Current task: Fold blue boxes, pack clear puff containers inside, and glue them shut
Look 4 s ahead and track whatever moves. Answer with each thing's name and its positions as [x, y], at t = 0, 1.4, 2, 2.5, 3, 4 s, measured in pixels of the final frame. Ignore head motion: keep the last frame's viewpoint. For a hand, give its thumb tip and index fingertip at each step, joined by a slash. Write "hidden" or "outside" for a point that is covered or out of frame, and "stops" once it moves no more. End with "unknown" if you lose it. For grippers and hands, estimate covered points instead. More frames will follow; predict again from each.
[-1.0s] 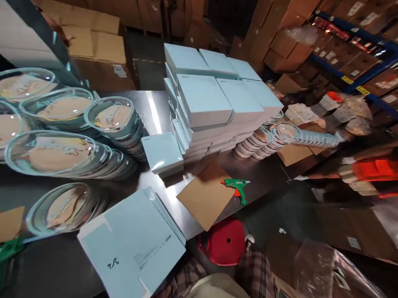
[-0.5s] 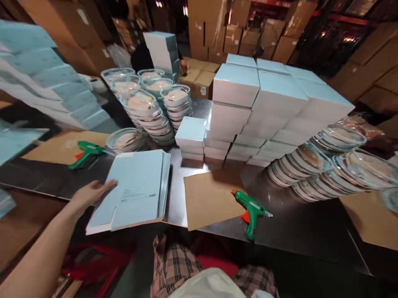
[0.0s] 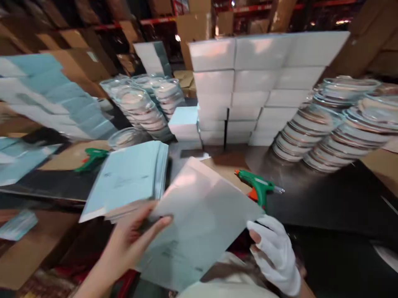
light blue cardboard box: [196, 222] [220, 229] [206, 236] [208, 232] [216, 230] [225, 233]
green hot glue gun: [258, 185] [258, 185] [257, 189] [271, 186] [269, 199] hidden
left hand: [157, 210]/[152, 203] [210, 249]/[209, 233] [200, 241]/[195, 232] [200, 229]/[195, 221] [208, 228]/[204, 218] [226, 227]/[222, 217]
right hand: [255, 243]/[248, 230] [239, 243]/[235, 214] [256, 205]/[259, 202] [264, 196]/[268, 195] [265, 210]/[267, 210] unknown

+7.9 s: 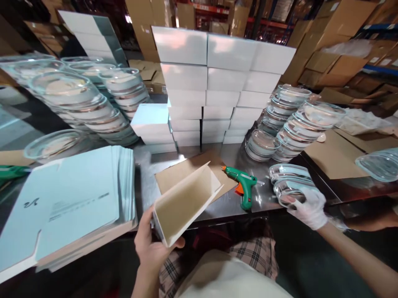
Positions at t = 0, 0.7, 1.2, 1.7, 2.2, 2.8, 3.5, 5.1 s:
light blue cardboard box: [186, 204] [203, 214] [206, 207] [200, 209] [198, 216] [211, 230] [207, 229] [123, 106]
green hot glue gun: [243, 182] [243, 182] [243, 182] [243, 182] [243, 178] [237, 213] [246, 183] [239, 180]
clear puff container: [295, 192] [239, 176] [203, 209] hidden hidden hidden hidden hidden
clear puff container: [289, 174] [286, 165] stops
left hand: [180, 228]/[154, 205] [187, 241]/[195, 188] [191, 234]/[162, 213] [192, 233]/[184, 214] [189, 228]/[182, 215] [205, 215]/[201, 208] [196, 216]/[192, 208] [93, 105]/[105, 111]
right hand: [288, 201]/[290, 196] [240, 203]/[219, 222] [235, 215]/[233, 183] [219, 194]/[229, 174] [243, 188]/[248, 191] [234, 221]/[235, 220] [240, 191]/[239, 195] [254, 187]/[250, 179]

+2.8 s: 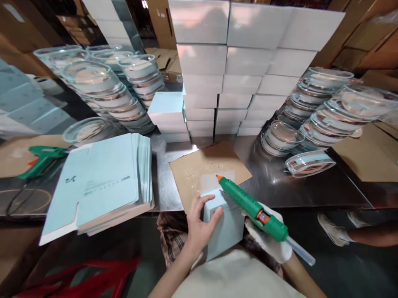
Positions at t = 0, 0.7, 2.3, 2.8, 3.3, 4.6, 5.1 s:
light blue cardboard box: [223, 222] [219, 221] [142, 95] [164, 94] stops
light blue cardboard box: [96, 180] [96, 180] [96, 180] [96, 180] [160, 220] [222, 219] [220, 219]
green hot glue gun: [252, 209] [262, 180] [256, 176] stops
left hand: [218, 207]/[213, 200] [209, 207]/[205, 199] [116, 94]/[127, 100] unknown
right hand: [247, 216]/[248, 215] [254, 187]/[253, 190] [271, 184]/[267, 176] [279, 195]/[273, 190] [233, 196]/[231, 184] [237, 213]/[234, 202] [252, 189]/[260, 191]

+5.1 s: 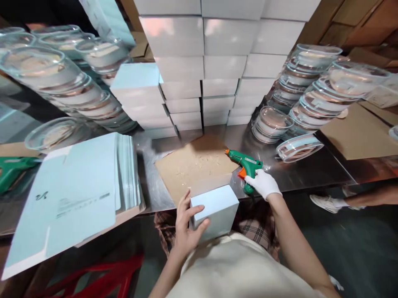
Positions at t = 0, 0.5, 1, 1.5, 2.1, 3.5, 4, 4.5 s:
light blue cardboard box: [214, 213] [220, 209] [219, 214] [214, 213] [218, 220] [199, 197] [221, 202] [215, 194]
green hot glue gun: [247, 166] [277, 172] [235, 205] [247, 166] stops
clear puff container: [299, 148] [299, 148] [299, 148] [299, 148] [299, 148] [308, 146] [295, 179] [213, 192]
left hand: [205, 218]/[201, 210] [210, 202]/[206, 194] [215, 206]/[210, 197] [202, 208]/[196, 199] [200, 213]/[185, 198] [191, 233]/[172, 185] [211, 243]/[209, 178] unknown
right hand: [246, 178]/[253, 179] [253, 188]/[254, 189] [237, 206]/[237, 207] [244, 168]/[243, 177] [243, 207]/[222, 191] [308, 149]/[317, 137] [282, 187]/[268, 145] [245, 207]/[234, 180]

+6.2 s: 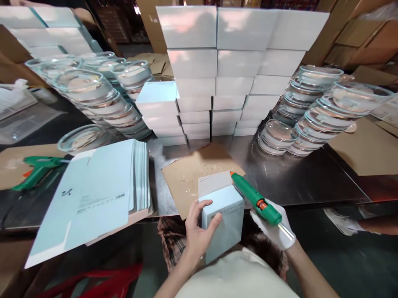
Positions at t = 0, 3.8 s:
light blue cardboard box: [222, 220] [154, 80]
light blue cardboard box: [87, 195] [203, 244]
left hand: [216, 212]/[211, 205] [206, 258]/[205, 219]

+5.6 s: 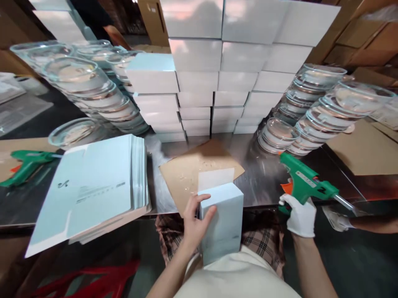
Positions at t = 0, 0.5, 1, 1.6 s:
green hot glue gun: [305, 181] [238, 211] [266, 191] [249, 171]
left hand: [211, 206]/[207, 200] [222, 205]/[218, 199] [212, 206]/[207, 200] [210, 211]/[207, 203]
right hand: [281, 195]/[287, 197] [239, 221]/[239, 212] [257, 200]/[260, 202] [235, 186]/[231, 178]

